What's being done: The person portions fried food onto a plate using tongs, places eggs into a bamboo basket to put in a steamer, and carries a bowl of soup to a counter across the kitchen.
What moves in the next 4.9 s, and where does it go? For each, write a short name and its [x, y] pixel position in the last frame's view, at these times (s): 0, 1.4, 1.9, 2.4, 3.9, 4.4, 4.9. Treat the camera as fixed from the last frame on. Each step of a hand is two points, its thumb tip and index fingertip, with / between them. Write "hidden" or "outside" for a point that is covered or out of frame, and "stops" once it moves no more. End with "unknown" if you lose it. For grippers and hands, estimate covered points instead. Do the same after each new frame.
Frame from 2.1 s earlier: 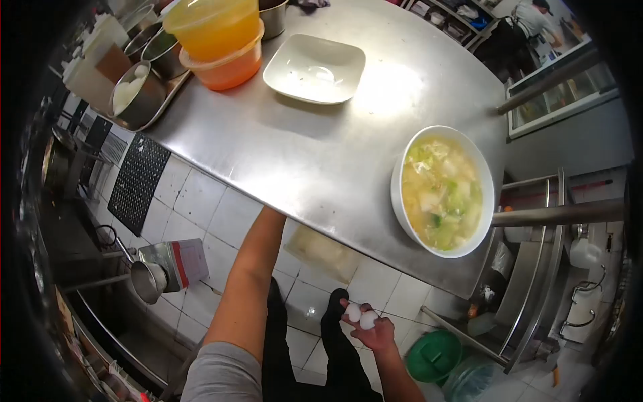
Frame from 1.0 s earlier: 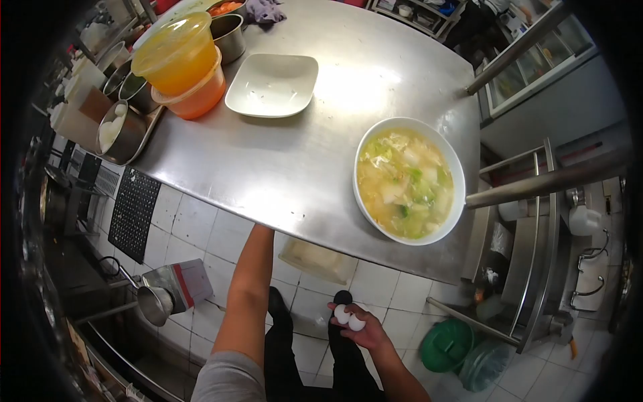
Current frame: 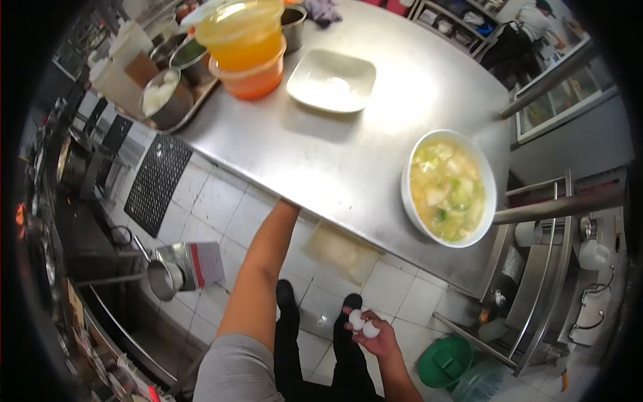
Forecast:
pair of white eggs: [364, 325] [432, 378] hidden hidden hidden hidden hidden
three white eggs: hidden [262, 309] [248, 399] [126, 373] hidden hidden hidden
left hand: [310, 174]/[307, 165] [244, 296]/[264, 293] outside/[272, 385] [105, 392]/[201, 357] unknown
right hand: [376, 322]/[365, 319] [439, 387]/[419, 375] unknown

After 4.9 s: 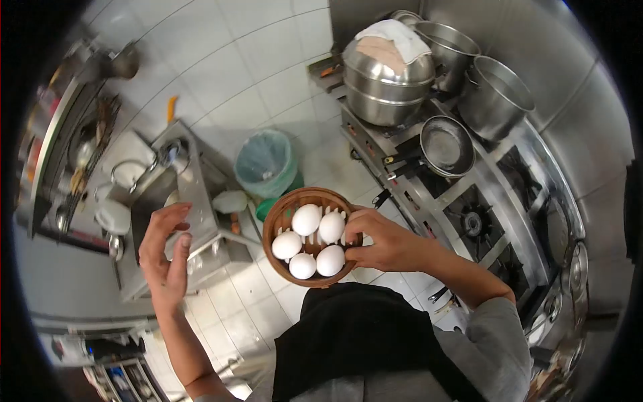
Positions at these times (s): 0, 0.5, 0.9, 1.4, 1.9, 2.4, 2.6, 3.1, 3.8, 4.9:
pair of white eggs: [316, 263] [380, 145] [430, 120] [421, 75] [393, 60] [388, 65] hidden hidden hidden hidden
three white eggs: [307, 228] [396, 126] [443, 113] [434, 71] [402, 56] [396, 60] hidden hidden hidden hidden
small bamboo steamer basket: [312, 237] [391, 128] [441, 108] [430, 64] [397, 57] [392, 62] [387, 48] hidden hidden hidden
domed steel steamer lid with cloths: [389, 58] [389, 58] [393, 61] [388, 46] [379, 31] [375, 27] [383, 34] [391, 57] [397, 101] hidden
left hand: [189, 234]/[185, 217] [357, 24]/[365, 19] [392, 29]/[405, 28] [381, 6]/[389, 5] outside outside outside [394, 27]/[405, 28] [459, 155]/[474, 167] [310, 382]/[307, 376]
right hand: [358, 269]/[352, 258] [401, 171]/[403, 157] [443, 140]/[447, 132] [430, 90]/[434, 82] [400, 74]/[402, 66] [395, 75]/[397, 72] [406, 64]/[410, 56] [350, 233]/[358, 240] [297, 304]/[295, 304] [307, 352]/[301, 353]

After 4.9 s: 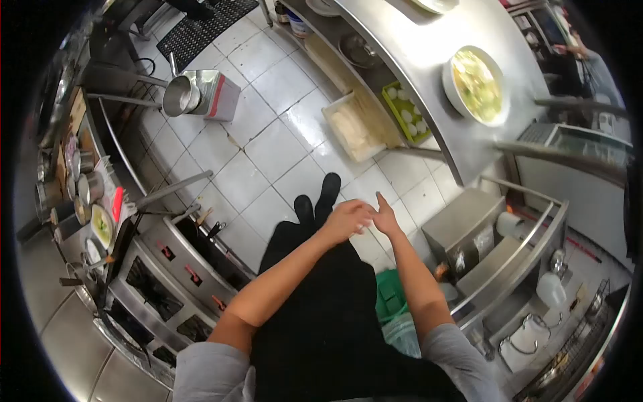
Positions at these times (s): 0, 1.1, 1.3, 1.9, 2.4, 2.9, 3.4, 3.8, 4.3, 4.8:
steel mixing bowl: [359, 50] [359, 50] [359, 50] [359, 50] [359, 50] [359, 50] [359, 50] [357, 59] [340, 202] [441, 286]
translucent plastic bin: [356, 128] [370, 109] [371, 110] hidden hidden hidden [375, 108] [375, 108] hidden hidden
white plastic bin with crumbs and meat: [329, 62] [329, 62] [329, 62] [315, 75] [306, 78] [311, 68] [317, 37] [317, 37] hidden hidden
left hand: [368, 209]/[372, 209] [367, 107]/[371, 117] [333, 90]/[338, 101] [302, 77]/[312, 84] [290, 86]/[285, 90] [318, 68]/[312, 84] [330, 57]/[333, 65] [343, 60]/[343, 57] [319, 193]/[317, 193] [428, 140]/[413, 145]
right hand: [367, 207]/[374, 193] [377, 130]/[389, 120] [375, 127]/[388, 120] [340, 77]/[349, 65] [339, 77]/[348, 65] [341, 80]/[345, 66] [342, 84]/[351, 75] [337, 182]/[342, 180] [353, 211]/[351, 206] [428, 302]/[429, 291]

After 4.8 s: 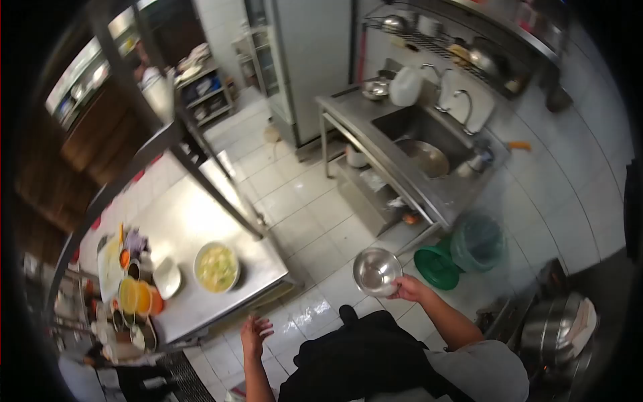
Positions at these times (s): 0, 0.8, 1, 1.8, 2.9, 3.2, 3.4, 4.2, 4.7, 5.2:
white bowl of soup: [216, 267] [216, 267] [216, 267] [216, 267] [268, 267] [284, 225] [289, 192] [262, 90] [241, 81] [222, 74]
steel mixing bowl: [378, 271] [410, 15] [410, 13] [393, 24] hidden hidden hidden hidden hidden hidden
left hand: [250, 316]/[259, 317] [311, 224]/[316, 229] [297, 229]/[302, 233] [222, 293]/[228, 292] [272, 288]/[272, 284] [282, 240]/[284, 243] [274, 211]/[279, 216] [243, 127]/[245, 132] [227, 147]/[229, 153] [199, 108]/[202, 112]
right hand: [392, 283]/[385, 279] [427, 23]/[421, 3] [422, 17]/[417, 1] [386, 17]/[385, 8] [273, 238]/[264, 245] [293, 200]/[282, 207] [302, 168]/[292, 176] [276, 83]/[272, 89] [252, 73]/[250, 79] [230, 67]/[229, 71]

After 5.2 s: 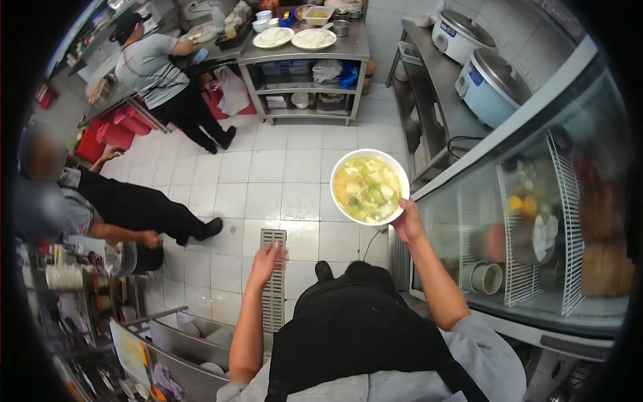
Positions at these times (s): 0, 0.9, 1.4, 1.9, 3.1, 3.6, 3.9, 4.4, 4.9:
white bowl of soup: [370, 187] [325, 21] outside outside [291, 15] [289, 10] stops
left hand: [277, 245]/[283, 247] [301, 15]/[307, 19] outside outside [280, 14]/[284, 16] outside [302, 16]/[304, 18] [296, 75]/[298, 82] [287, 213]/[291, 215]
right hand: [401, 199]/[391, 186] [343, 15]/[337, 19] outside outside [299, 9]/[301, 14] outside outside [304, 39]/[294, 48] [279, 137]/[274, 143]

